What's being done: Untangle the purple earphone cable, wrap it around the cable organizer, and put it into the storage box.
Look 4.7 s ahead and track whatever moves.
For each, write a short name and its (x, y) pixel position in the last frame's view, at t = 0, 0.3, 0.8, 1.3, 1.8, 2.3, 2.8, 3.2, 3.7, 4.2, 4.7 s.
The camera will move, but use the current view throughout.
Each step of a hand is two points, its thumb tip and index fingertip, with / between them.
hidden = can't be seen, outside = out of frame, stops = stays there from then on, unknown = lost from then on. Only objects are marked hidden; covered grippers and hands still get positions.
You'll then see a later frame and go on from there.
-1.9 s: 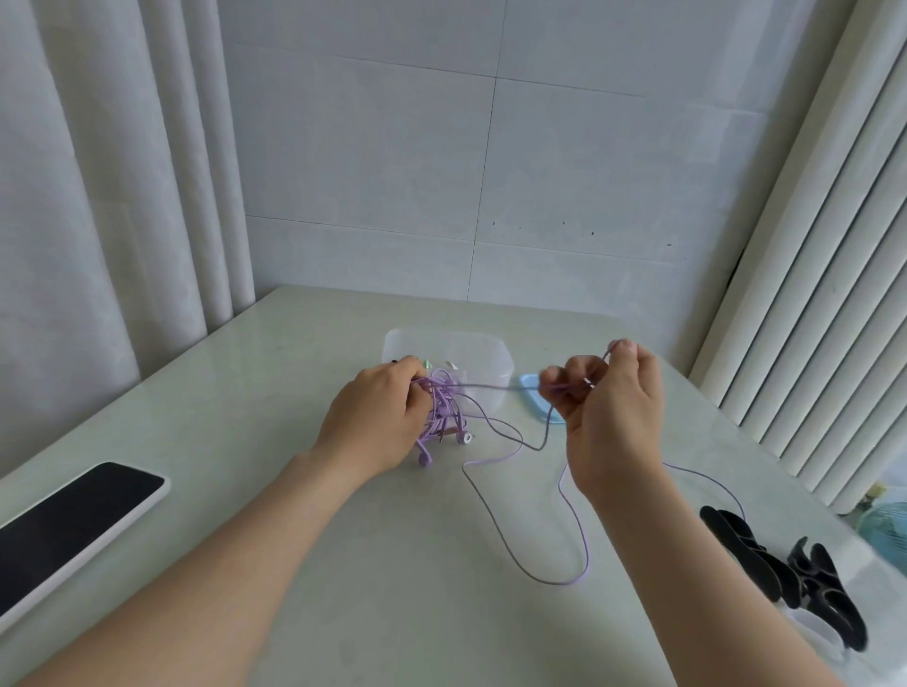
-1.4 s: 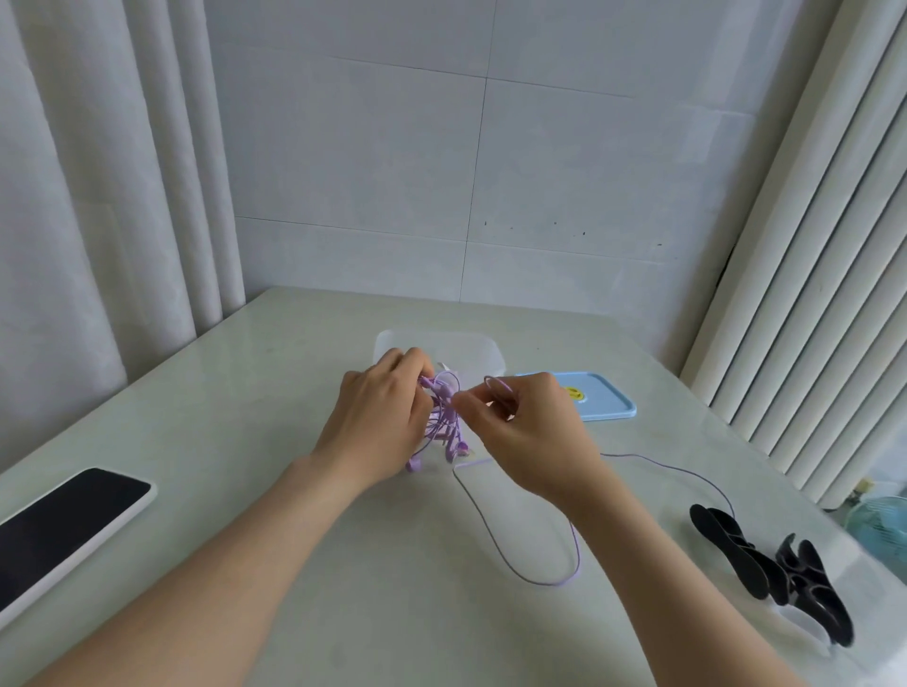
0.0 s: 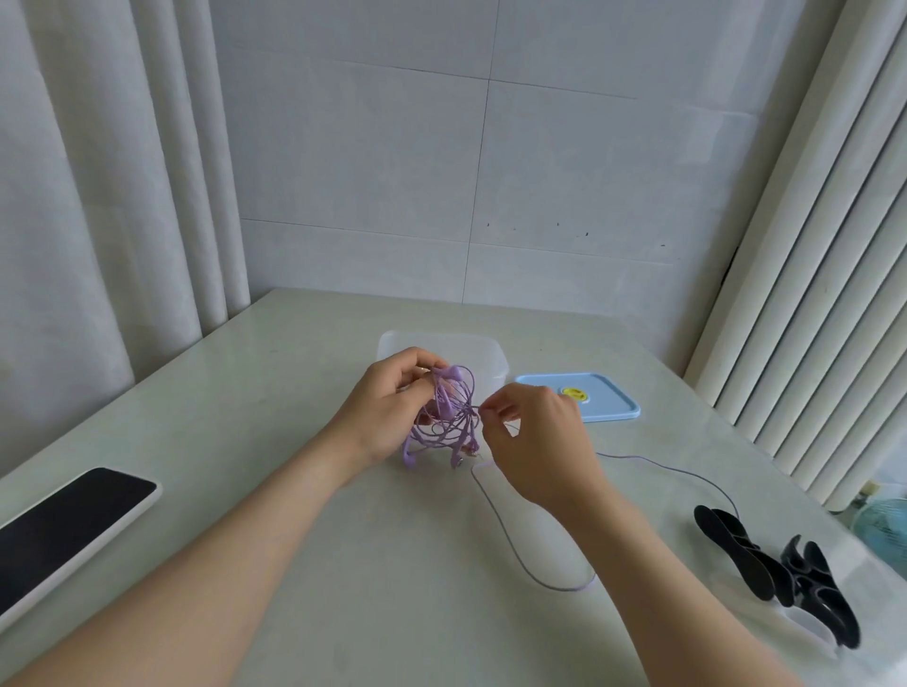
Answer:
purple wired earphones: (448, 412) (450, 409) (444, 412) (451, 400) (453, 405) (469, 411) (479, 405) (484, 417) (481, 418) (511, 418) (516, 423)
left hand: (431, 376)/(451, 377) (444, 364)/(440, 399) (440, 351)/(446, 388) (421, 396)/(441, 372) (453, 430)/(466, 372) (472, 407)/(453, 396) (431, 346)/(431, 356) (392, 354)/(395, 327) (436, 394)/(436, 394) (365, 353)/(374, 358) (419, 376)/(424, 370)
right hand: (489, 413)/(478, 413) (483, 422)/(473, 427) (473, 409)/(471, 411) (500, 401)/(484, 407) (472, 408)/(478, 404) (500, 398)/(498, 427) (522, 399)/(516, 426) (525, 404)/(526, 435) (521, 384)/(515, 409) (575, 391)/(568, 409) (590, 418)/(589, 407)

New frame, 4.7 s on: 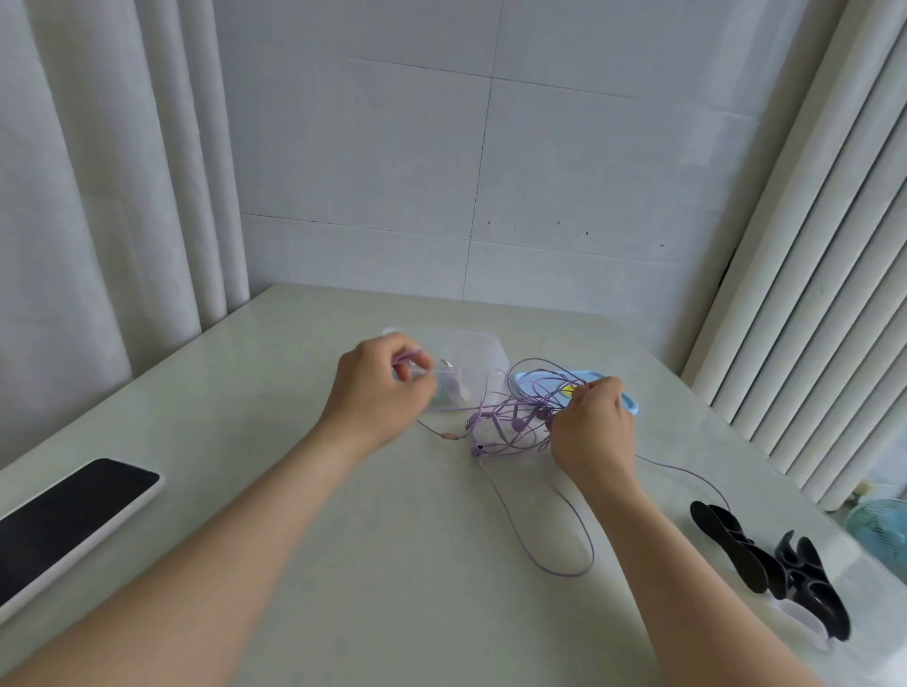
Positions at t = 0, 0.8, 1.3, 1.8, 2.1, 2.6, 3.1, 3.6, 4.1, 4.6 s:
purple wired earphones: (516, 418) (515, 422) (542, 417) (541, 412) (536, 405) (494, 397) (478, 432) (467, 429) (470, 421) (487, 437)
left hand: (420, 371)/(425, 365) (353, 322)/(362, 327) (444, 411)/(393, 413) (468, 399)/(457, 404) (475, 395)/(493, 413) (422, 339)/(419, 366) (462, 355)/(458, 374) (437, 332)/(433, 348) (402, 309)/(400, 340) (465, 414)/(431, 374)
right hand: (589, 414)/(588, 404) (579, 416)/(569, 390) (612, 398)/(596, 356) (603, 366)/(579, 343) (591, 359)/(569, 343) (581, 380)/(563, 371) (512, 375)/(510, 359) (481, 413)/(475, 417) (490, 408)/(479, 406) (513, 353)/(524, 374)

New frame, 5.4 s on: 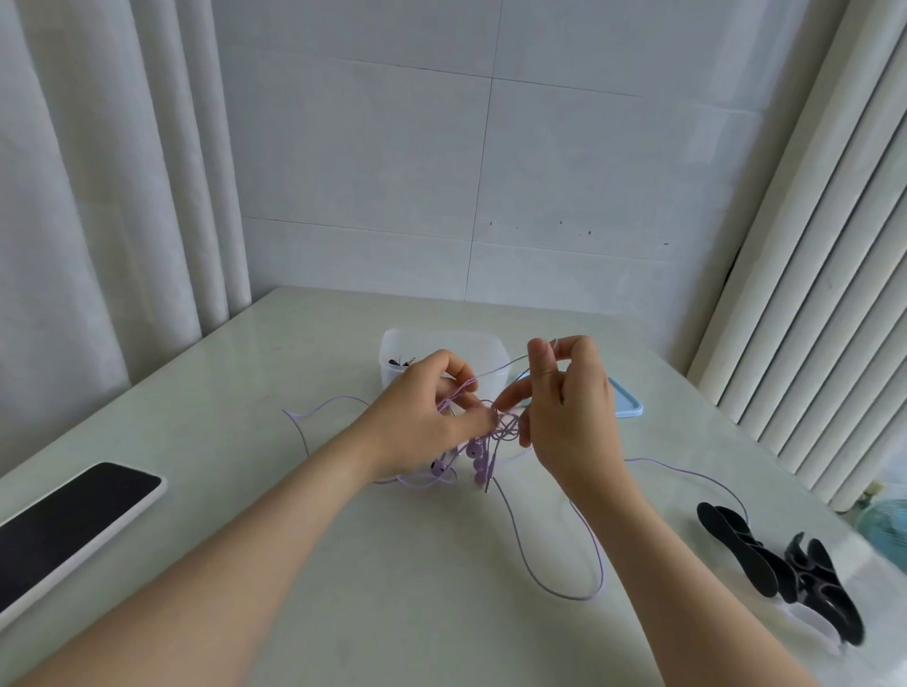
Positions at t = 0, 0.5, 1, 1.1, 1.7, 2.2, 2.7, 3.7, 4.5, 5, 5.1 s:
purple wired earphones: (488, 439) (475, 435) (482, 427) (484, 428) (473, 445) (441, 432) (440, 435) (471, 408) (474, 433) (487, 440) (488, 440)
left hand: (494, 410)/(474, 393) (489, 407)/(465, 389) (490, 416)/(475, 392) (486, 421)/(476, 393) (462, 392)/(468, 385) (408, 342)/(436, 351) (398, 329)/(420, 348) (378, 326)/(389, 373) (383, 346)/(379, 362) (374, 374)/(416, 374) (380, 351)/(418, 376)
right hand: (538, 340)/(542, 366) (493, 391)/(489, 391) (505, 385)/(497, 372) (512, 383)/(499, 371) (561, 346)/(544, 337) (484, 404)/(465, 433) (452, 430)/(463, 385) (528, 400)/(514, 394) (533, 410)/(544, 424) (550, 401)/(519, 414) (527, 401)/(516, 418)

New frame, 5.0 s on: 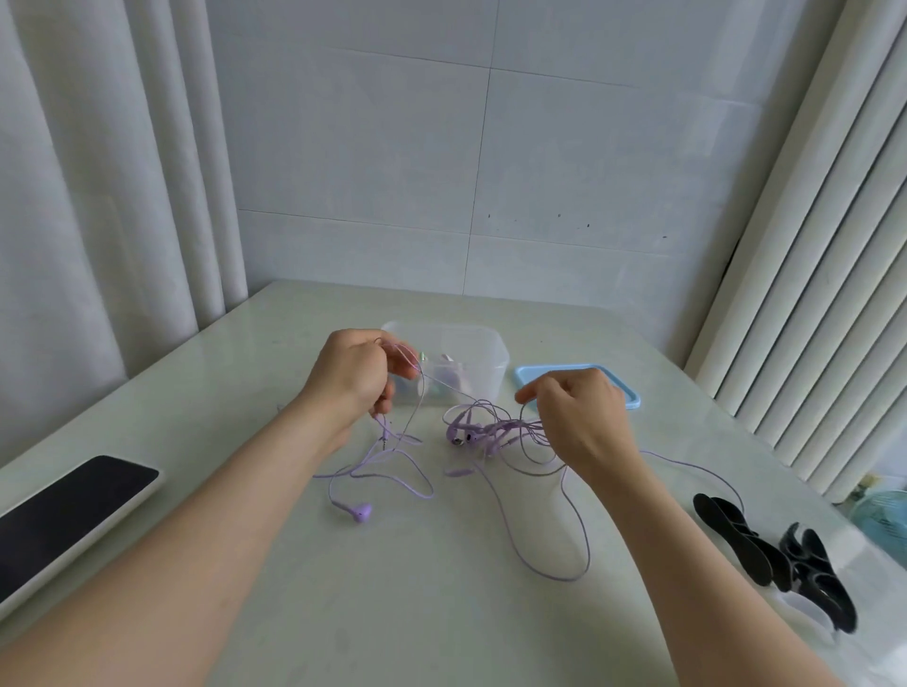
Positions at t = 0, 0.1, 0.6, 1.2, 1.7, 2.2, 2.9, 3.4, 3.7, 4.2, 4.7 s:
purple wired earphones: (485, 432) (486, 432) (486, 436) (480, 429) (485, 415) (482, 401) (468, 427) (478, 405) (472, 406) (483, 415) (491, 394)
left hand: (372, 367)/(414, 367) (378, 344)/(416, 369) (463, 404)/(470, 412) (421, 423)/(461, 419) (460, 381)/(475, 400) (458, 382)/(466, 394) (463, 383)/(469, 399) (452, 372)/(454, 392) (446, 368)/(452, 383) (461, 367)/(470, 375) (454, 380)/(459, 394)
right hand: (548, 394)/(517, 406) (525, 394)/(514, 410) (524, 434)/(506, 422) (506, 409)/(496, 406) (510, 386)/(498, 392) (520, 359)/(510, 369) (468, 399)/(481, 405) (509, 401)/(498, 389) (500, 391)/(480, 393) (508, 401)/(502, 420) (506, 376)/(508, 367)

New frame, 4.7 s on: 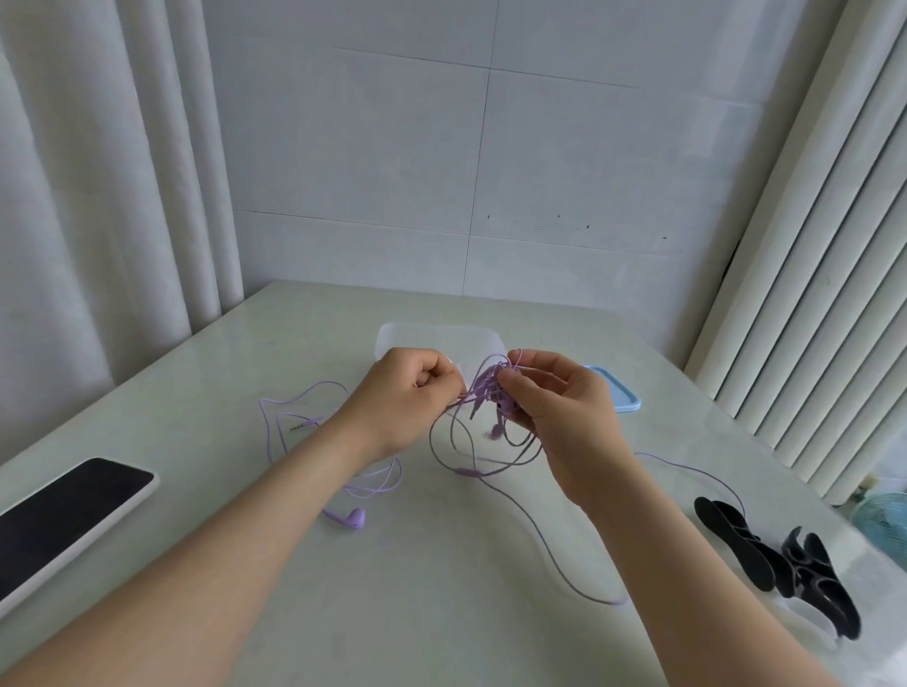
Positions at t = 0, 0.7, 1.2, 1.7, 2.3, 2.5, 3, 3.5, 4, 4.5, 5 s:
purple wired earphones: (490, 397) (480, 398) (463, 390) (458, 401) (466, 391) (463, 382) (473, 405) (473, 397) (479, 406) (479, 421) (461, 413)
left hand: (453, 382)/(458, 396) (469, 373)/(465, 378) (452, 352)/(455, 362) (466, 369)/(469, 360) (440, 352)/(437, 360) (440, 348)/(435, 359) (461, 358)/(462, 366) (443, 350)/(445, 353) (457, 375)/(463, 386) (464, 392)/(481, 399) (442, 374)/(466, 388)
right hand: (505, 378)/(507, 369) (481, 400)/(521, 340) (502, 418)/(481, 347) (482, 387)/(472, 388) (499, 383)/(492, 375) (488, 387)/(488, 358) (501, 369)/(487, 383) (529, 352)/(506, 385) (542, 344)/(527, 356) (534, 333)/(512, 365) (484, 392)/(477, 394)

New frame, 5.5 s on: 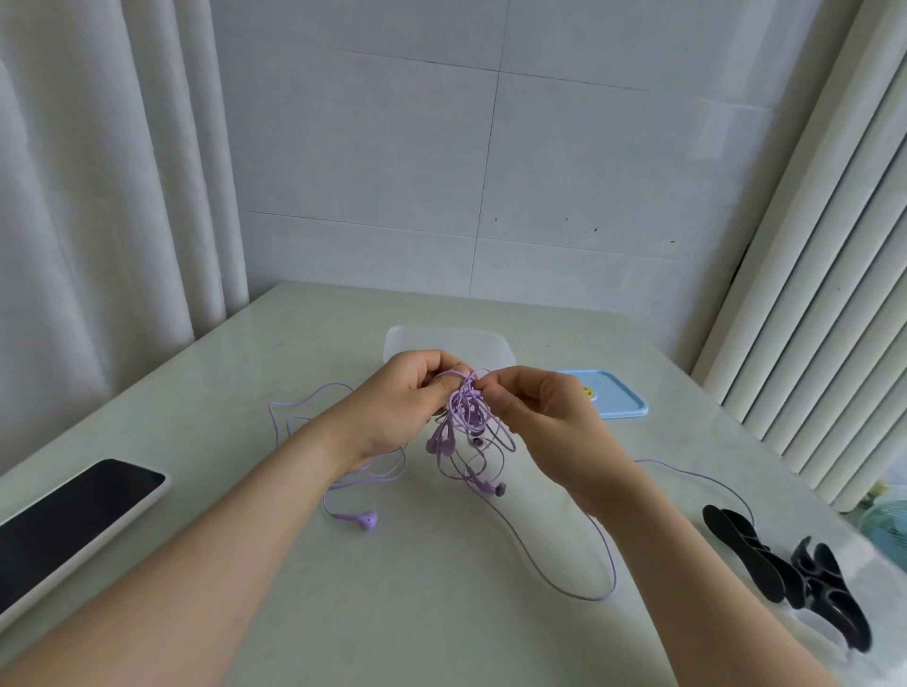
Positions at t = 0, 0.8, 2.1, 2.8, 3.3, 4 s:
purple wired earphones: (468, 416) (457, 425) (468, 429) (491, 430) (477, 427) (476, 426)
left hand: (457, 375)/(472, 385) (457, 373)/(453, 385) (460, 383)/(446, 409) (445, 392)/(466, 421) (467, 392)/(469, 399) (467, 391)/(461, 409)
right hand: (488, 386)/(476, 399) (471, 389)/(481, 395) (479, 399)/(477, 390) (516, 386)/(499, 391) (499, 391)/(479, 394) (496, 394)/(489, 385)

